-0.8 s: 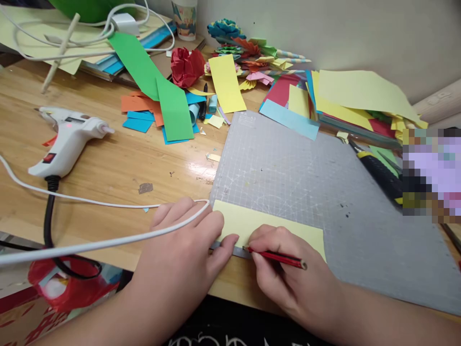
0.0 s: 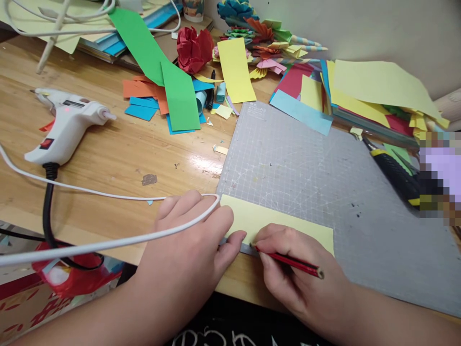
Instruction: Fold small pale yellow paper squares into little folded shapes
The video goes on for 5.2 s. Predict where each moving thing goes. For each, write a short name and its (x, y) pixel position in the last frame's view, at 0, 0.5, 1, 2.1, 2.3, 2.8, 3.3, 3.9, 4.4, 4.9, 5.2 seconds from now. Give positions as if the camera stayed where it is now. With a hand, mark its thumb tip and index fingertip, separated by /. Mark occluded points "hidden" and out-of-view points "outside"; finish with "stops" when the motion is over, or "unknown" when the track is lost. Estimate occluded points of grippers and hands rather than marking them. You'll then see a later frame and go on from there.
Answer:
pale yellow paper strip: (277, 221) (277, 221) (278, 233) (347, 204) (301, 187) (316, 186) (310, 183) (303, 186) (307, 180) (307, 174) (307, 176)
short red pencil: (290, 261) (288, 258) (358, 185) (373, 179) stops
left hand: (234, 227)/(218, 242) (235, 228)/(218, 242) (235, 232)/(238, 198) (380, 247)/(365, 239) (314, 217)/(325, 222) (300, 201)/(304, 204) (300, 202)/(299, 203) (283, 235)/(301, 216) (285, 234)/(301, 210) (289, 229)/(300, 207) (294, 234)/(299, 205)
right hand: (262, 258)/(257, 265) (266, 257)/(259, 262) (342, 189)/(366, 204) (395, 196)/(395, 176) (378, 223)/(365, 199) (349, 205)/(362, 229) (317, 190)/(330, 198) (314, 187)/(322, 196) (332, 180)/(332, 188) (319, 181)/(323, 190) (325, 182)/(331, 192)

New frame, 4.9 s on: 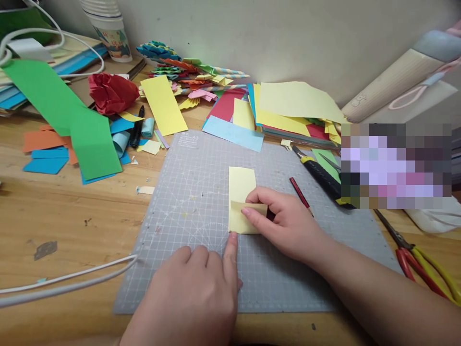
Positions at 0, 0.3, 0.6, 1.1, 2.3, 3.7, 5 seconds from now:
left hand: (223, 270)/(237, 238) (230, 273)/(237, 236) (231, 270)/(238, 235) (229, 273)/(235, 237) (222, 271)/(238, 240) (231, 231)/(234, 236) (227, 216)/(237, 220)
right hand: (245, 210)/(251, 219) (249, 211)/(255, 221) (248, 208)/(244, 193) (252, 208)/(247, 197) (243, 224)/(248, 239) (252, 232)/(248, 237) (251, 221)/(270, 232)

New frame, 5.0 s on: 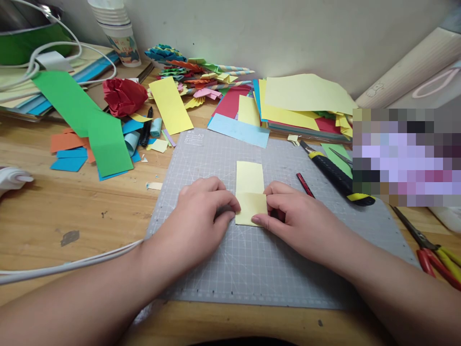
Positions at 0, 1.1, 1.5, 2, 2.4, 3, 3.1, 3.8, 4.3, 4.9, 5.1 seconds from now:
left hand: (231, 210)/(241, 215) (226, 253)/(242, 229) (226, 253)/(243, 229) (228, 254)/(241, 232) (227, 252)/(240, 227) (226, 252)/(240, 227) (226, 252)/(239, 227) (228, 253)/(243, 225) (230, 256)/(245, 232) (241, 252)/(250, 237) (250, 250)/(255, 233)
right hand: (255, 216)/(274, 227) (255, 208)/(273, 226) (255, 208)/(274, 226) (256, 208)/(274, 224) (255, 209)/(275, 225) (258, 208)/(249, 195) (258, 209)/(241, 201) (253, 213)/(238, 204) (255, 211)/(238, 205) (260, 209)/(238, 203) (268, 202)/(239, 202)

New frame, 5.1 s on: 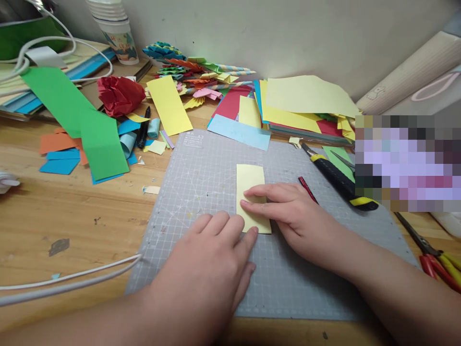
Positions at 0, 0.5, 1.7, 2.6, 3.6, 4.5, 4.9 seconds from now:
pale yellow paper strip: (251, 198) (252, 197) (254, 198) (251, 196) (248, 206) (253, 216) (257, 229)
left hand: (253, 259)/(257, 240) (265, 265)/(273, 239) (234, 233)/(241, 229) (240, 225)/(238, 224) (259, 245)/(253, 261) (252, 244)/(257, 256) (232, 233)/(232, 250)
right hand: (271, 208)/(240, 207) (270, 208)/(240, 210) (270, 209)/(240, 209) (261, 226)/(256, 227) (274, 241)/(274, 260) (266, 249)/(263, 258) (290, 244)/(284, 260)

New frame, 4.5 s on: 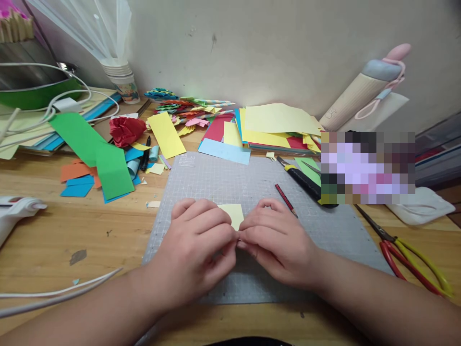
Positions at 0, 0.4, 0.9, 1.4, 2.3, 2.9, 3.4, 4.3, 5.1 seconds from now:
pale yellow paper strip: (233, 216) (234, 224) (237, 226) (237, 218) (236, 230) (233, 215) (237, 214) (176, 239) (176, 235)
left hand: (232, 236)/(235, 245) (217, 230)/(217, 242) (212, 213)/(214, 220) (204, 201)/(206, 208) (218, 200)/(225, 193) (234, 219)/(225, 196) (208, 199)/(207, 192) (151, 325)/(157, 291) (132, 343)/(154, 303)
right hand: (243, 240)/(241, 247) (257, 232)/(250, 243) (263, 223)/(255, 195) (245, 221)/(242, 221) (254, 210)/(248, 217) (241, 216)/(234, 219) (250, 226)/(247, 210) outside/(163, 283) outside/(154, 295)

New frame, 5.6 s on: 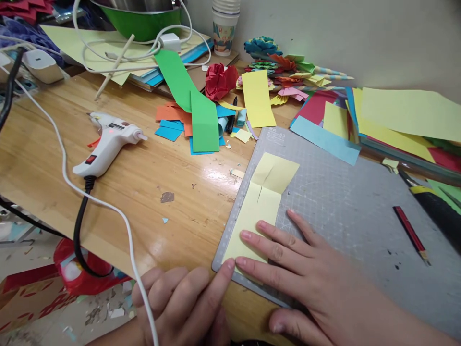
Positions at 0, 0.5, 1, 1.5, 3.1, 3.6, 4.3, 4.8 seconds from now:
short red pencil: (411, 235) (411, 235) (411, 235) (411, 235) hidden (418, 215) (285, 237) (286, 256)
left hand: (208, 297)/(228, 267) (209, 295)/(229, 269) (211, 298)/(226, 278) (212, 295)/(231, 269) (237, 288)/(248, 275) (229, 285)/(242, 272) (233, 286)/(244, 274) (237, 293)/(241, 276)
right hand: (267, 326)/(235, 265) (260, 307)/(234, 250) (258, 291)/(232, 248) (261, 295)/(235, 251) unknown

